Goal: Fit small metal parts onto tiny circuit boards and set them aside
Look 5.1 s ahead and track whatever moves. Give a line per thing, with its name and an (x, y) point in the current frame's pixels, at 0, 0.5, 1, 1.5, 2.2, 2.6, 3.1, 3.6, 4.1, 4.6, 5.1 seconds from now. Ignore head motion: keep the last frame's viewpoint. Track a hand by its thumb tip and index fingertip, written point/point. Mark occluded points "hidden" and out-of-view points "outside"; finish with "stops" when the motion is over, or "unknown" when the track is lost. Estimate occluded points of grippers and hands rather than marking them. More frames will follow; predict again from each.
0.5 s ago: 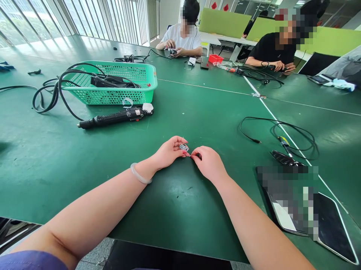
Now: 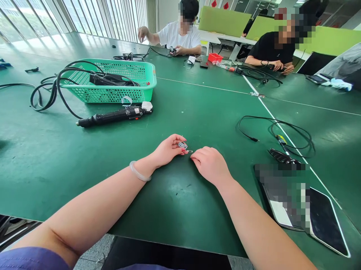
left hand: (185, 149)/(185, 142) (187, 151)/(186, 144) (187, 152)/(190, 141) (189, 153)/(190, 143) (189, 155)/(191, 144) (190, 155)/(190, 147) (190, 154)/(189, 147) stops
right hand: (194, 156)/(192, 159) (194, 154)/(192, 157) (196, 154)/(193, 157) (202, 150)/(199, 153) (193, 150)/(189, 152) (193, 150)/(190, 152) (192, 150)/(189, 148) (193, 150)/(189, 148) (191, 151)/(188, 148) stops

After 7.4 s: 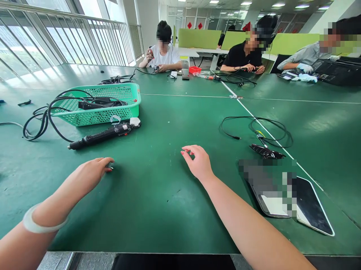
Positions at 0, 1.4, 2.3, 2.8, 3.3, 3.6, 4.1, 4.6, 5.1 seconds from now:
tiny blue-grey circuit board: (110, 165) (94, 168) (161, 149) (160, 149) (170, 158) (173, 158) (171, 156) (174, 158) (174, 157)
left hand: (110, 167)/(115, 164) (99, 168)/(99, 161) (165, 147)/(165, 146) (163, 148)/(163, 146) (172, 158)/(175, 155) (174, 158)/(178, 152) (174, 157)/(177, 152) (177, 164)/(178, 150) (176, 162)/(178, 152)
right hand: (184, 151)/(182, 150) (186, 154)/(182, 153) (185, 154)/(182, 154) (179, 167)/(177, 163) (179, 159)/(178, 161) (177, 155)/(177, 159) (177, 158)/(174, 158) (180, 156)/(176, 159) (180, 156)/(176, 160)

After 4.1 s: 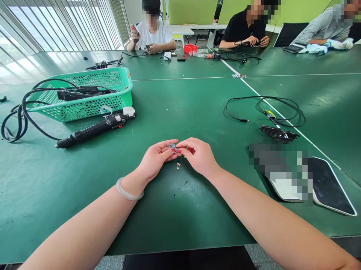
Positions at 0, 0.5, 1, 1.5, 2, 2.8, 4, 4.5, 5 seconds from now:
small brass metal contact: (185, 156) (185, 156) (185, 156) (185, 156) (185, 156) (185, 156) (185, 156) (180, 149) (177, 147)
left hand: (176, 147)/(178, 141) (180, 155)/(180, 140) (179, 153)/(180, 141) (179, 153)/(181, 143) (175, 148)/(175, 140) (181, 155)/(182, 145) (175, 147)/(176, 139) (180, 152)/(175, 147) (179, 152)/(170, 146)
right hand: (180, 148)/(176, 148) (183, 146)/(178, 149) (183, 146)/(179, 150) (183, 147)/(181, 152) (186, 153)/(184, 153) (180, 148)/(179, 151) (188, 154)/(185, 151) (183, 146)/(182, 151) (181, 144)/(176, 145)

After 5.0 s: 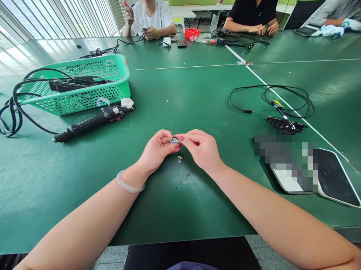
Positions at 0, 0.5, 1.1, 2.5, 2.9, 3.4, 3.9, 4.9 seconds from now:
tiny blue-grey circuit board: (175, 141) (170, 136) (176, 142) (179, 150) (179, 150) (181, 151) (173, 138) (174, 143)
left hand: (180, 145)/(171, 139) (173, 138)/(166, 135) (181, 145)/(177, 138) (182, 149)/(189, 147) (183, 149)/(189, 147) (183, 149)/(188, 147) (175, 140)/(173, 135) (181, 147)/(173, 142)
right hand: (182, 137)/(177, 137) (181, 154)/(180, 158) (184, 140)/(181, 141) (183, 146)/(179, 153) (184, 147)/(180, 154) (185, 144)/(180, 148) (184, 152)/(182, 157) (178, 142)/(180, 144)

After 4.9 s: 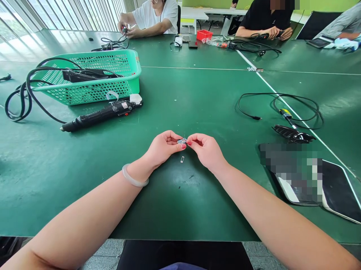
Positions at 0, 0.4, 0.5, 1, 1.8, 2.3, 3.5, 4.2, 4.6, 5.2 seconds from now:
small slotted metal plate: (182, 159) (182, 159) (182, 159) (182, 159) (185, 151) (190, 147) (186, 145) (186, 144) hidden hidden
right hand: (186, 141)/(187, 144) (187, 140)/(187, 144) (185, 141)/(187, 143) (186, 156)/(185, 152) (188, 146)/(185, 149) (196, 143)/(194, 148) (191, 143)/(188, 146) (190, 143)/(188, 146) (190, 145)/(186, 140) (188, 145)/(185, 144)

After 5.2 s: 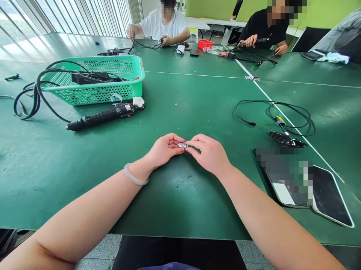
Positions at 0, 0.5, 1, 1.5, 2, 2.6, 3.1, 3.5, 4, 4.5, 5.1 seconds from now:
tiny blue-grey circuit board: (183, 146) (182, 145) (182, 144) (178, 141) (124, 136) (119, 144) (107, 136) (156, 145) (169, 136) (171, 137) (178, 142)
left hand: (186, 151)/(184, 143) (185, 151)/(183, 143) (186, 150)/(184, 142) (183, 143)/(185, 139) (126, 138)/(130, 134) (118, 143)/(121, 140) (113, 136)/(114, 133) (162, 145)/(163, 143) (174, 134)/(174, 135) (171, 134)/(177, 131) (183, 148)/(186, 136)
right hand: (187, 147)/(184, 146) (187, 147)/(185, 145) (187, 146)/(185, 145) (182, 145)/(182, 145) (188, 144)/(186, 140) (191, 142)/(187, 140) (193, 141)/(189, 139) (192, 142)/(187, 141) (185, 149)/(180, 144) (184, 144)/(179, 146) (185, 143)/(181, 143)

